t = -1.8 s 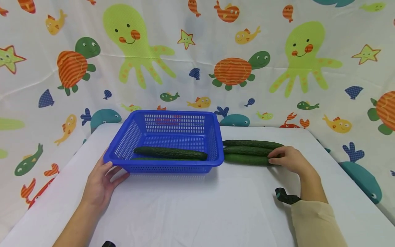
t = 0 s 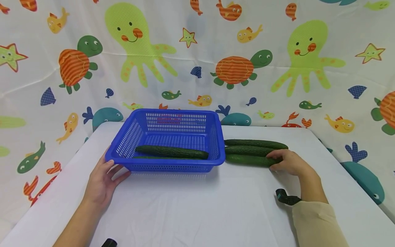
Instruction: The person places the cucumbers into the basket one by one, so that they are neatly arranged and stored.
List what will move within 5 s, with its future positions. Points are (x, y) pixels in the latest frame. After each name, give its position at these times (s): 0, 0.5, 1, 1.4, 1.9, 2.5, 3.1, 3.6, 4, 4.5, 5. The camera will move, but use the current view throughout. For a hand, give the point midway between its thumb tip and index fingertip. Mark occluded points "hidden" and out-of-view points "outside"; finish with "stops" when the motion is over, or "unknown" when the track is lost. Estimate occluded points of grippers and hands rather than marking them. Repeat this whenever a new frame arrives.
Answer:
slim green cucumber: (256, 161) (255, 161) (257, 152) (258, 143) (258, 129) (243, 121) (214, 118) (196, 118) (187, 114) (177, 114) (172, 118)
right hand: (266, 165) (265, 165) (267, 157) (270, 149) (269, 137) (255, 127) (229, 123) (209, 121) (201, 117) (189, 116) (181, 120)

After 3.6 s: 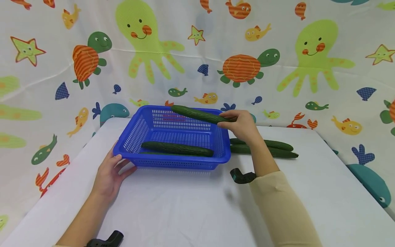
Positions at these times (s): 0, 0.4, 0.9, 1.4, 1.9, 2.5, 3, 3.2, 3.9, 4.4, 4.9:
slim green cucumber: (202, 116) (194, 112) (183, 111) (178, 116) (180, 125) (181, 139) stops
right hand: (215, 120) (207, 115) (195, 114) (187, 118) (188, 125) (187, 137) (186, 139) (186, 139) (188, 142) (184, 128) (194, 112)

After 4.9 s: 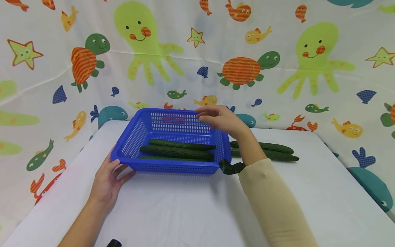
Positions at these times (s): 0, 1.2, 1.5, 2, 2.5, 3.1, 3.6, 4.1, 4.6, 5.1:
right hand: (194, 115) (231, 125) (242, 128) (253, 131) (271, 135) (277, 141) (274, 150) (268, 157) (267, 157) (266, 159)

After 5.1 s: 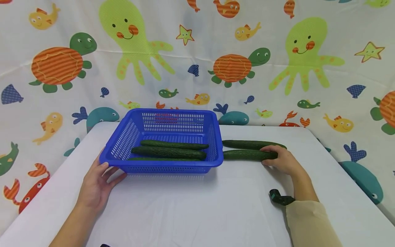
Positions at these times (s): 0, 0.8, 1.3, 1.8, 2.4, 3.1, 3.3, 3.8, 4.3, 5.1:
thick dark green cucumber: (253, 155) (254, 153) (255, 146) (257, 142) (256, 138) (253, 135) (252, 133) (250, 130) (239, 128) (220, 120)
right hand: (259, 157) (262, 156) (266, 151) (270, 149) (269, 145) (265, 143) (264, 141) (263, 137) (252, 135) (235, 126)

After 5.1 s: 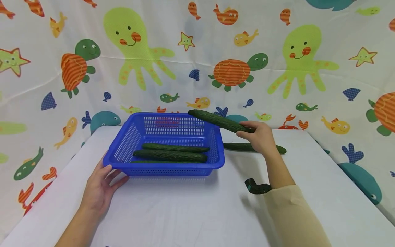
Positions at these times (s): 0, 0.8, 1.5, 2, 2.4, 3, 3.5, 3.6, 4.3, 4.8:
thick dark green cucumber: (221, 122) (203, 115) (187, 111) (176, 110) (172, 114) (168, 122) (170, 131) (170, 131) (172, 140) (170, 141)
right hand: (235, 129) (219, 120) (202, 115) (190, 114) (186, 118) (180, 125) (180, 131) (181, 131) (181, 138) (179, 139)

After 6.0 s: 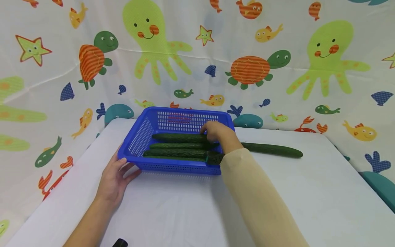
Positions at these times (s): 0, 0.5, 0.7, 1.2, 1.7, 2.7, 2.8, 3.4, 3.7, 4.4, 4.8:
right hand: (202, 136) (199, 137) (200, 136) (197, 137) (195, 124) (223, 115) (227, 116) (246, 127) (255, 130) (282, 131) (288, 141)

